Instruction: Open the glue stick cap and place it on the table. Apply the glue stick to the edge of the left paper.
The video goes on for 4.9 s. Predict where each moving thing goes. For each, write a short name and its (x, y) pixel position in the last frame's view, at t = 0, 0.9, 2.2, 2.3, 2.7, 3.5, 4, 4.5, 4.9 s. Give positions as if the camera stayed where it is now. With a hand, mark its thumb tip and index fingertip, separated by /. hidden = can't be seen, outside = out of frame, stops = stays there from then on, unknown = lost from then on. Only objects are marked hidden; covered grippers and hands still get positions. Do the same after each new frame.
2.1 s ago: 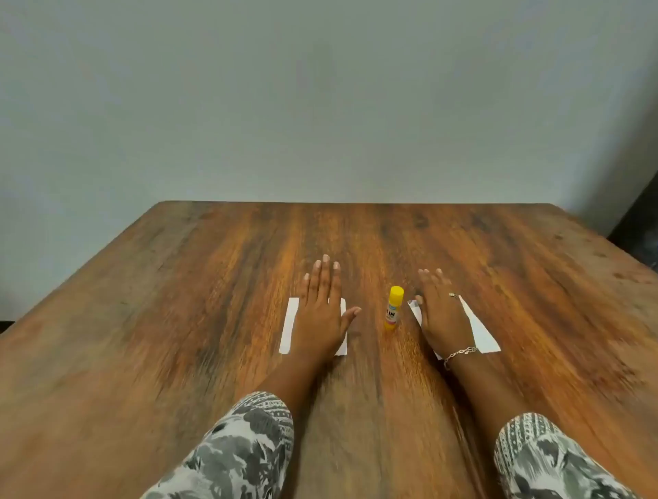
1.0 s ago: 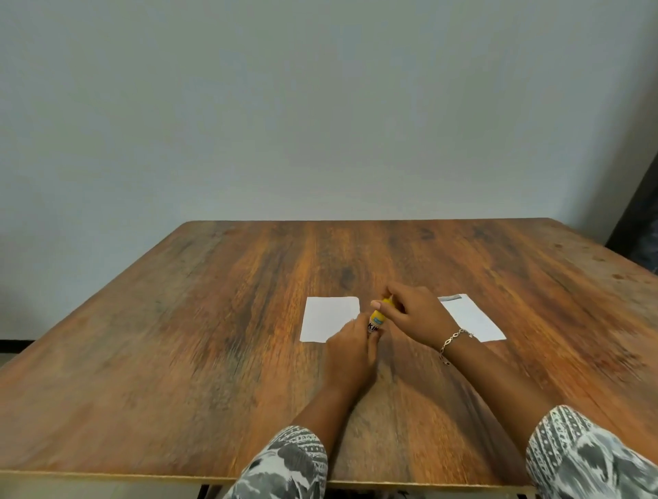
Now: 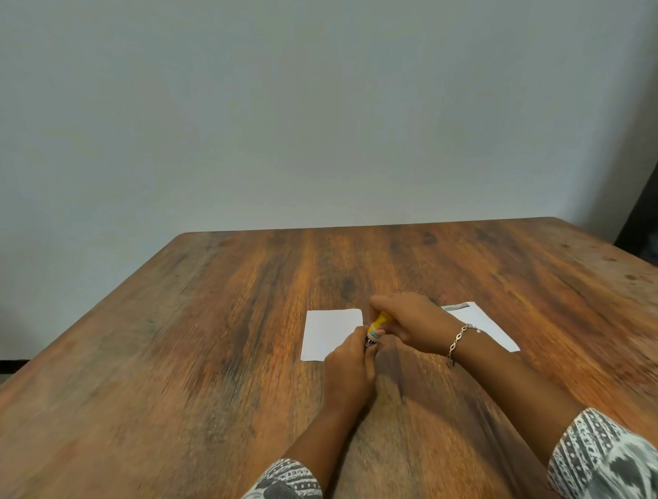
glue stick: (372, 336) (378, 340) (367, 337) (367, 338) (364, 333) (376, 333) (381, 338) stops
yellow glue stick cap: (382, 319) (390, 328) (429, 290) stops
left hand: (376, 339)/(374, 335) (383, 339)/(383, 325) (380, 338)/(371, 325) (377, 339)/(369, 330) (378, 331)/(367, 332) (386, 335)/(383, 331) (391, 338)/(391, 335) (395, 340)/(393, 327) (390, 339)/(388, 327)
right hand: (373, 325)/(370, 320) (405, 316)/(387, 323) (419, 296)/(422, 288) (419, 298)/(421, 290) (394, 334)/(384, 321) (378, 351)/(373, 344) (378, 348)/(384, 349) (384, 353)/(377, 340) (379, 349)/(371, 343)

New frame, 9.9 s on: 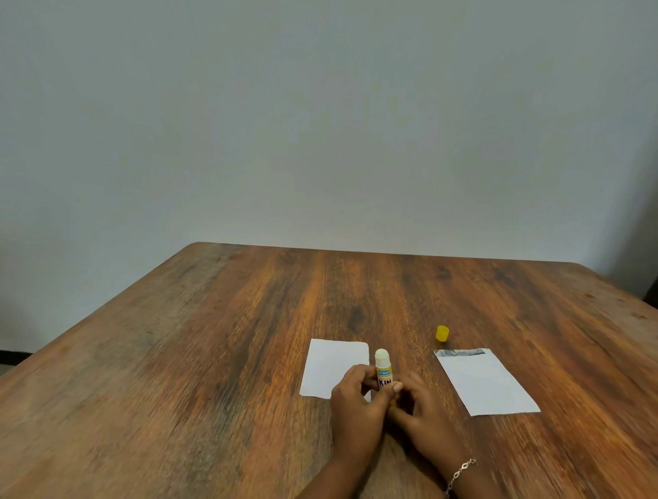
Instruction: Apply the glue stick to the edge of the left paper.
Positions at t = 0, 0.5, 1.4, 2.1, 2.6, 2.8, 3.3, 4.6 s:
glue stick: (385, 374) (383, 375) (383, 372) (398, 371) (406, 366) (416, 356) (399, 338) (395, 338)
plain white paper: (335, 368) (335, 368) (335, 368) (335, 368) (348, 371) (358, 373) stops
left hand: (400, 382)/(389, 378) (399, 380)/(389, 377) (391, 380)/(392, 369) (410, 379)/(390, 348) (354, 373)/(357, 350) (366, 377)/(367, 354) stops
right hand: (379, 402)/(374, 386) (377, 404)/(372, 389) (375, 405)/(373, 377) (379, 393)/(382, 364) (405, 380)/(406, 351) (403, 363)/(401, 345) (387, 335)/(386, 333) (384, 337)/(382, 339)

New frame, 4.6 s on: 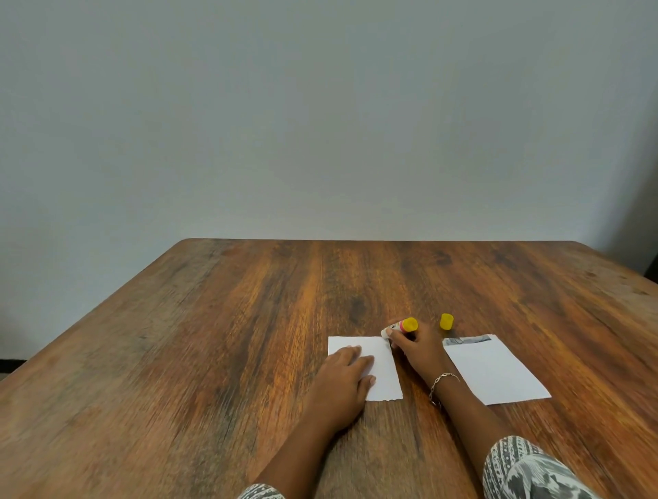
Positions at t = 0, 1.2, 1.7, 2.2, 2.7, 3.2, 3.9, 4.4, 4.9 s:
glue stick: (399, 329) (409, 355) (416, 371) (425, 374) (430, 363) (413, 350) (411, 352) (410, 357) (407, 376)
plain white paper: (363, 367) (363, 368) (363, 367) (362, 368) (351, 378) stops
left hand: (373, 370)/(371, 347) (372, 369)/(370, 347) (373, 371)/(370, 347) (373, 372)/(370, 350) (373, 365)/(348, 351) (367, 363)/(349, 353) (367, 363)/(349, 351) (372, 381)/(350, 373) (367, 361)/(349, 351)
right hand: (387, 329)/(385, 330) (395, 354)/(394, 356) (401, 371)/(399, 371) (411, 370)/(408, 377) (416, 365)/(412, 357) (400, 353)/(400, 355) (399, 355)/(401, 356) (395, 363)/(394, 360) (395, 381)/(392, 374)

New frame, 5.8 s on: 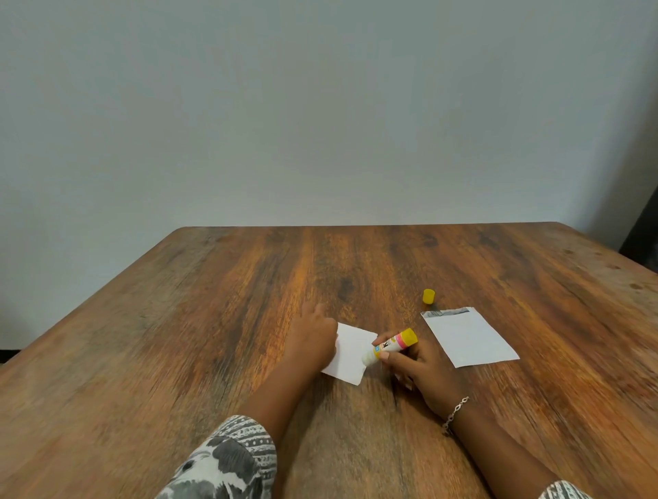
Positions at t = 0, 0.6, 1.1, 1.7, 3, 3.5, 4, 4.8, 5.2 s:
glue stick: (390, 347) (396, 341) (405, 333) (401, 323) (397, 326) (399, 326) (392, 334) (374, 365) (406, 334)
left hand: (333, 325)/(331, 318) (336, 353)/(346, 330) (359, 338)/(336, 329) (350, 334)/(339, 334) (355, 339)/(339, 335) (349, 354)/(360, 320) (346, 348)/(359, 320) (351, 347)/(360, 318) (350, 331)/(342, 325)
right hand: (379, 351)/(373, 345) (382, 343)/(377, 338) (392, 333)/(388, 328) (392, 326)/(390, 321) (385, 329)/(385, 327) (386, 328)/(387, 329) (380, 337)/(377, 333) (359, 375)/(353, 364) (396, 338)/(389, 332)

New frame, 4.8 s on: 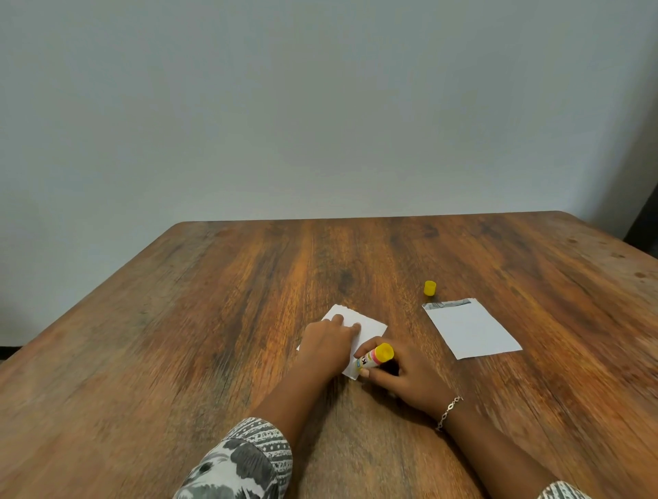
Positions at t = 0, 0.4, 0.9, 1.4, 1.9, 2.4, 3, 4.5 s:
glue stick: (374, 358) (407, 326) (417, 322) (410, 327) (406, 329) (401, 333) (378, 352) (512, 306)
left hand: (351, 340)/(360, 311) (350, 324)/(342, 318) (338, 349)/(355, 329) (360, 341)/(342, 320) (361, 339)/(341, 321) (358, 337)/(341, 321) (351, 333)/(340, 323) (343, 330)/(345, 316)
right hand: (359, 369)/(354, 357) (396, 330)/(389, 324) (408, 321)/(400, 319) (399, 326)/(398, 322) (393, 331)/(399, 328) (387, 337)/(389, 336) (364, 359)/(363, 351) (499, 307)/(506, 289)

